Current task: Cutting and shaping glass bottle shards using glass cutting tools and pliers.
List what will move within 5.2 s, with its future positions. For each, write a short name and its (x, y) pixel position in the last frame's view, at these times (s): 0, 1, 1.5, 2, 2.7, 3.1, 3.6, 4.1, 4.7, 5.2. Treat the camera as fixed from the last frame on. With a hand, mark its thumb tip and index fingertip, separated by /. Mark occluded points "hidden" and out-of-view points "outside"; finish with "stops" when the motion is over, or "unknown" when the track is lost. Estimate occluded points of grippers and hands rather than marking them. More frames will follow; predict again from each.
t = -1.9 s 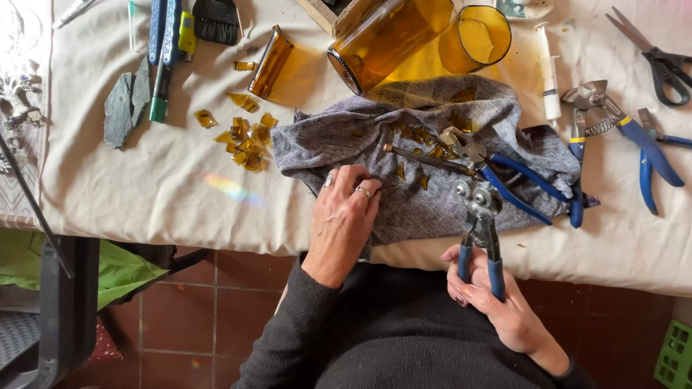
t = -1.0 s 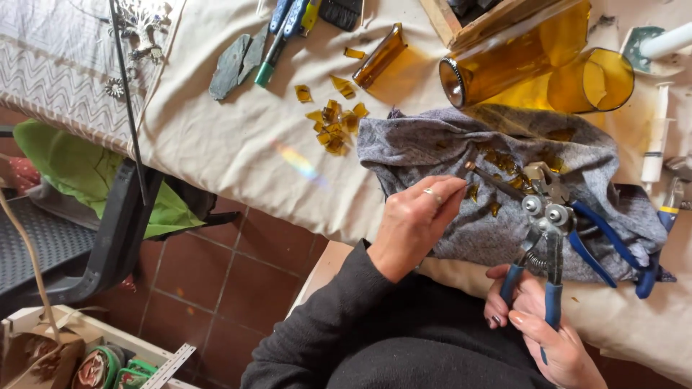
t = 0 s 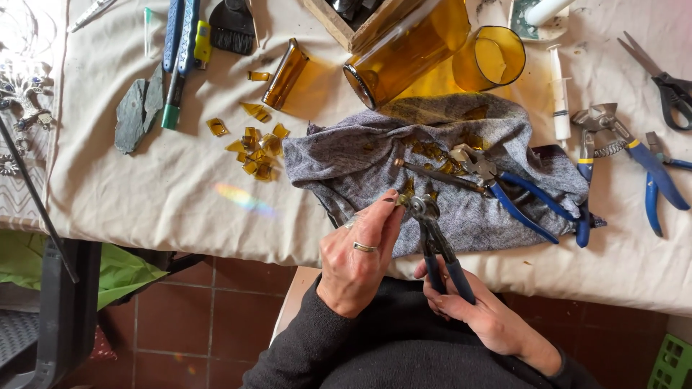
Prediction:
wheeled glass nippers: (432, 236) (427, 234) (423, 233) (437, 227) (526, 185) (500, 177) outside outside (643, 136) (625, 137)
blue-handled flat-jaw pliers: (497, 184) (497, 184) (497, 184) (497, 184) (497, 184) (513, 201) (632, 160) (633, 169) stops
pen-style glass cutter: (438, 175) (438, 175) (438, 175) (438, 175) (438, 175) (451, 187) (506, 186) (565, 182) (563, 189) (553, 179)
amber glass shard: (402, 200) (400, 198) (393, 201) (381, 211) hidden hidden hidden hidden hidden hidden
left hand: (400, 211)/(389, 201) (396, 212)/(391, 191) (393, 210)/(384, 183) (380, 217)/(351, 192) (372, 201)/(373, 190) (406, 193)/(429, 163) (466, 242)/(471, 228) (587, 244)/(557, 211) (496, 122)/(485, 115) (437, 169)/(430, 157)
right hand: (434, 295)/(417, 276) (437, 290)/(426, 289) (439, 292)/(426, 288) (452, 295)/(435, 287) (513, 217)/(550, 199) (507, 214)/(537, 188) (624, 190)/(664, 194) (629, 189)/(669, 188) (595, 190)/outside (559, 212)/(572, 201)

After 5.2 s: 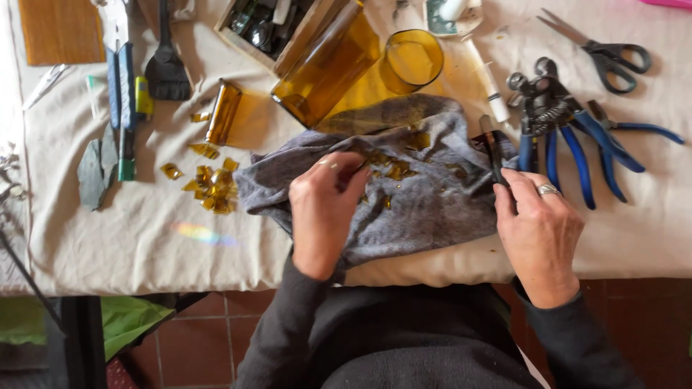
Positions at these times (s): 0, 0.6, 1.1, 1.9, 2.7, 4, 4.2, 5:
pen-style glass cutter: (494, 157) (501, 174) (417, 221) (427, 194) (401, 193) (495, 179) (474, 181) (409, 186)
amber glass shard: hidden (316, 196) (316, 196) (316, 196) (318, 191) (293, 194) stops
amber glass shard: hidden (405, 138) (405, 138) (405, 138) (405, 138) (405, 138) (405, 138) (349, 197)
left hand: (367, 169)/(359, 160) (285, 207)/(278, 195) (333, 231)/(333, 209) (348, 241)/(295, 200) (337, 238)/(331, 218) (318, 223)/(310, 214) (328, 208)/(312, 195) (317, 232)/(309, 224)
right hand: (498, 187)/(506, 174) (536, 197)/(521, 195) (433, 213)/(426, 199) (438, 139)/(414, 191) (402, 173)/(387, 191) (528, 150)/(496, 187) (437, 122)/(437, 131) (366, 190)/(368, 188)

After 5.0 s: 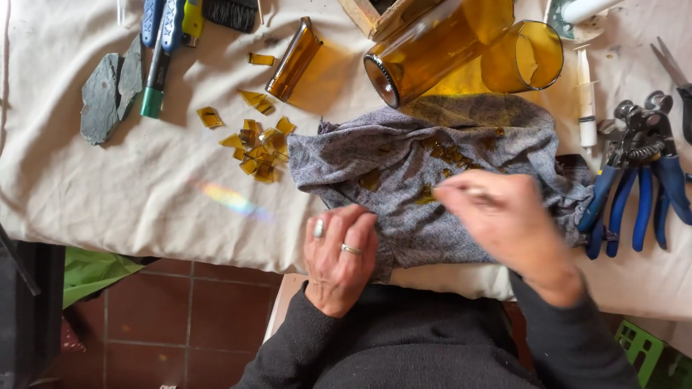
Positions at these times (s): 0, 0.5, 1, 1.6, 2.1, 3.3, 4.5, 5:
wheeled glass nippers: (640, 146) (640, 146) (640, 146) (640, 146) (640, 146) (640, 146) (640, 146) (673, 120)
pen-style glass cutter: (476, 194) (543, 202) (484, 215) (460, 217) (449, 220) (563, 207) (517, 147) (517, 147)
amber glass shard: (426, 196) (398, 192) (398, 191) (398, 188) (396, 187) hidden (417, 199) (421, 202)
left hand: (368, 221)/(369, 213) (378, 221)/(382, 209) (402, 217)/(396, 208) (399, 238)/(401, 219) (400, 237)/(400, 217) (397, 210)/(412, 183) (398, 195)/(402, 183) (407, 202)/(408, 193)
right hand: (444, 192)/(440, 188) (501, 170)/(489, 200) (531, 202)/(481, 219) (494, 206)/(458, 223) (459, 202)/(438, 221) (537, 185)/(552, 198) (590, 204)/outside (659, 171)/outside

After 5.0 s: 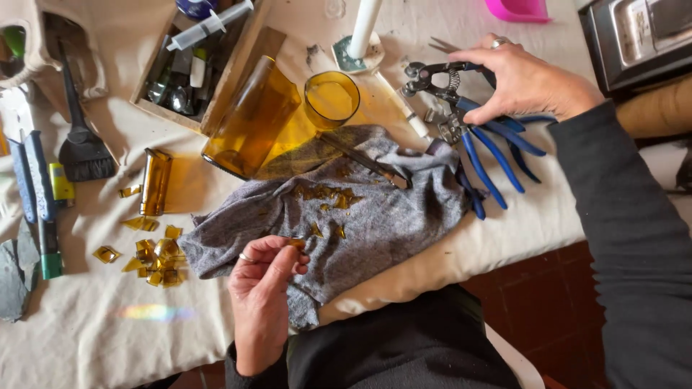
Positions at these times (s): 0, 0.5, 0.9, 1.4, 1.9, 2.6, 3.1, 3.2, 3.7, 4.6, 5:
wheeled glass nippers: (454, 84) (423, 56) stops
blue-handled flat-jaw pliers: (472, 135) (472, 135) (472, 135) (466, 129) (470, 169) (372, 241) (372, 239) (377, 233) (382, 226) (401, 210) (404, 201)
left hand: (287, 250)/(286, 242) (279, 241)/(284, 237) (282, 235)/(283, 239) (282, 239)/(286, 231) (279, 241)/(287, 232) (294, 251)/(300, 242) (291, 246)/(295, 234) (285, 245)/(286, 230) (273, 244)/(282, 237) (151, 269)/(146, 264) (216, 257)/(210, 255)
right hand: (470, 122)/(453, 58) (472, 135)/(487, 129) (471, 183)/(483, 167) (468, 178)/(482, 178) (477, 216)/(472, 210) (420, 273)/(394, 246) (415, 269)/(391, 251) (420, 265)/(396, 249) (435, 237)/(425, 258) (440, 246)/(426, 230) (441, 241)/(426, 231)

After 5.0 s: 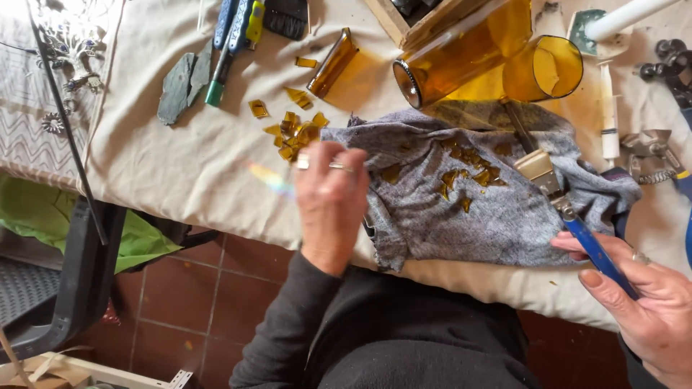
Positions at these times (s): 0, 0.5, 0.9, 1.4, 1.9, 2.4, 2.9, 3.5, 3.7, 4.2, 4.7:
blue-handled flat-jaw pliers: (568, 216) (555, 218) (499, 243) (490, 237) (500, 228) (527, 221) (601, 209) (590, 214) (584, 213) (571, 205) (570, 204)
amber glass shard: (390, 173) (416, 183) (435, 188) (437, 195) (424, 187) hidden hidden hidden hidden hidden hidden
amber glass shard: hidden hidden hidden hidden hidden hidden hidden hidden (488, 188) (476, 190) (450, 182)
left hand: (355, 160)/(354, 154) (406, 186)/(399, 181) (417, 183)/(427, 180) (426, 193)/(433, 187) (407, 176)/(419, 175) (290, 128)/(289, 126) (450, 193)/(441, 172) (488, 198)/(483, 183) (487, 197)/(479, 188) (458, 189)/(463, 188) (434, 185)/(428, 187)
right hand: (583, 278)/(567, 257) (572, 276)/(558, 248) (530, 297)/(513, 263) (516, 291)/(502, 264) (533, 283)/(513, 266) (586, 271)/(579, 308) (610, 274)/(581, 272) (599, 278)/(570, 276) (592, 275)/(566, 273) (584, 267)/(559, 264) (581, 268)/(556, 266)

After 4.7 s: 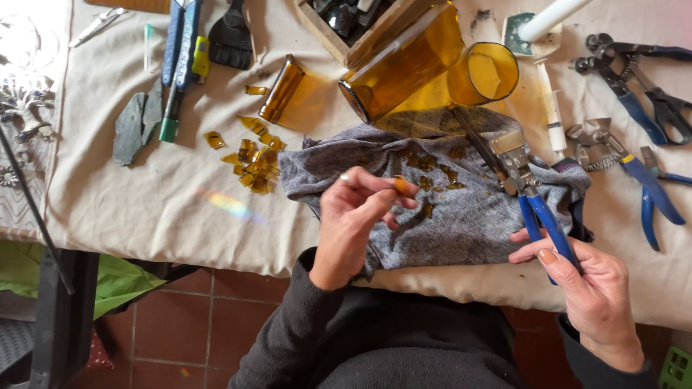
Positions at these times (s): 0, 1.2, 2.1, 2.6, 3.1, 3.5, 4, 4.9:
blue-handled flat-jaw pliers: (527, 192) (555, 199) (554, 196) (540, 197) (537, 195) (537, 180) (536, 189) (534, 192)
amber glass shard: (403, 186) (414, 205) hidden hidden hidden hidden hidden hidden
amber glass shard: hidden hidden hidden (453, 202) (395, 187) hidden hidden hidden
left hand: (389, 191)/(383, 193) (399, 230)/(411, 211) (445, 191)/(451, 182) (434, 189)/(439, 197) (370, 187)/(373, 190) (287, 174)/(282, 171) (370, 210)/(373, 195) (356, 203)/(360, 196)
right hand: (544, 254)/(523, 254) (566, 259)/(545, 260) (562, 257)/(541, 254) (551, 257)/(530, 255) (552, 254)/(531, 254) (551, 239)/(527, 243) (552, 250)/(531, 254) (548, 250)/(528, 252)

